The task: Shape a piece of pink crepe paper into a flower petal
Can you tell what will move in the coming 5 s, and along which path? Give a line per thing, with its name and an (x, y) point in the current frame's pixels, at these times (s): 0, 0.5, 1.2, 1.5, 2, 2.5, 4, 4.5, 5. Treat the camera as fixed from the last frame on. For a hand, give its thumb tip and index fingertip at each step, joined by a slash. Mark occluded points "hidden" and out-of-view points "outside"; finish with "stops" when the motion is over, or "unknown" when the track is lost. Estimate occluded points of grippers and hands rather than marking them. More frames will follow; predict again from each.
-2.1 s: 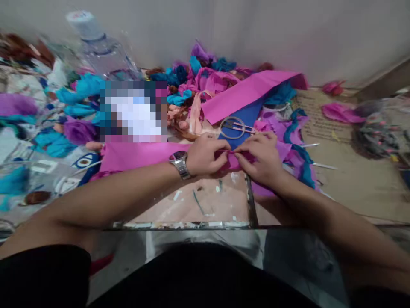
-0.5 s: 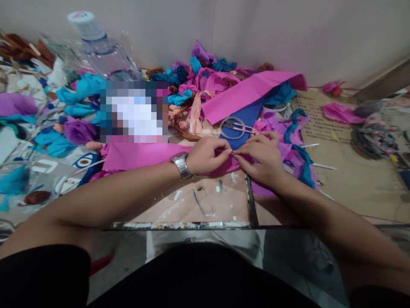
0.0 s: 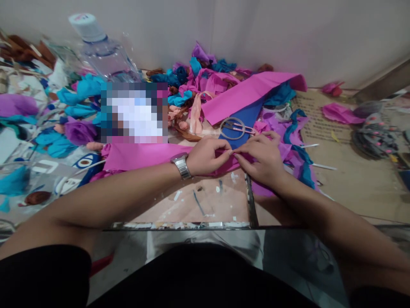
left hand: (232, 152)/(228, 157) (233, 153)/(230, 156) (234, 154)/(232, 157) (234, 154)/(231, 157) (236, 155)/(232, 156) (235, 155)/(230, 156) (229, 145)/(226, 147) (226, 142)/(225, 144) (235, 160)/(231, 156)
right hand: (235, 153)/(233, 153) (235, 153)/(235, 154) (234, 155)/(235, 155) (235, 156)/(235, 155) (236, 157)/(236, 158) (234, 157)/(235, 157) (243, 154)/(244, 155) (237, 151)/(238, 153) (232, 157)/(233, 160)

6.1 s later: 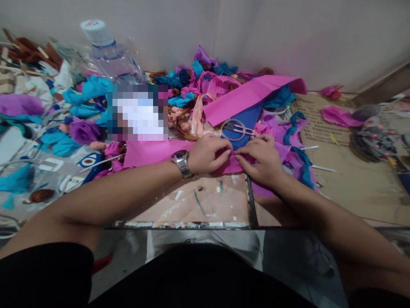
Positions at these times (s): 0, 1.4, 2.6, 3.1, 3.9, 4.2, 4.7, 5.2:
left hand: (231, 152)/(231, 154) (219, 147)/(229, 148) (227, 150)/(229, 150) (230, 151)/(232, 152) (232, 150)/(229, 152) stops

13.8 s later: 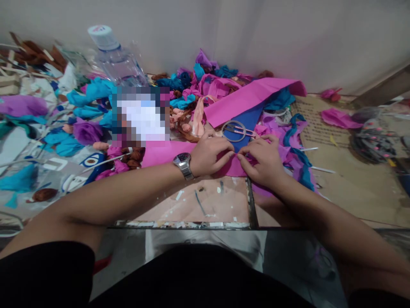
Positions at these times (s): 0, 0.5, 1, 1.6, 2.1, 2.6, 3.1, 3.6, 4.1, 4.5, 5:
left hand: (234, 154)/(232, 155) (230, 153)/(231, 154) (231, 152)/(232, 153) (230, 151)/(230, 153) (228, 151)/(230, 152) (228, 151)/(231, 152) (230, 154)/(230, 155) (232, 155)/(233, 156) (223, 150)/(228, 151) (227, 149)/(229, 150) (232, 157)/(232, 159)

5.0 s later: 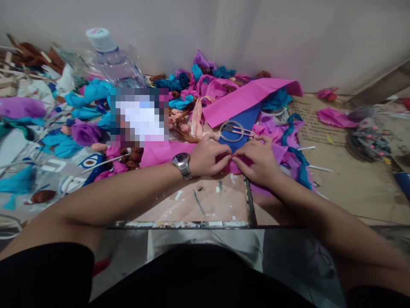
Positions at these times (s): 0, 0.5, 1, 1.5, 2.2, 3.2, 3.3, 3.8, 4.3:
left hand: (230, 157)/(230, 158) (229, 156)/(226, 158) (229, 156)/(225, 158) (229, 159)/(226, 160) (224, 156)/(230, 156) (218, 146)/(223, 149) (218, 146)/(223, 149) (219, 148)/(225, 149) (230, 153)/(226, 158)

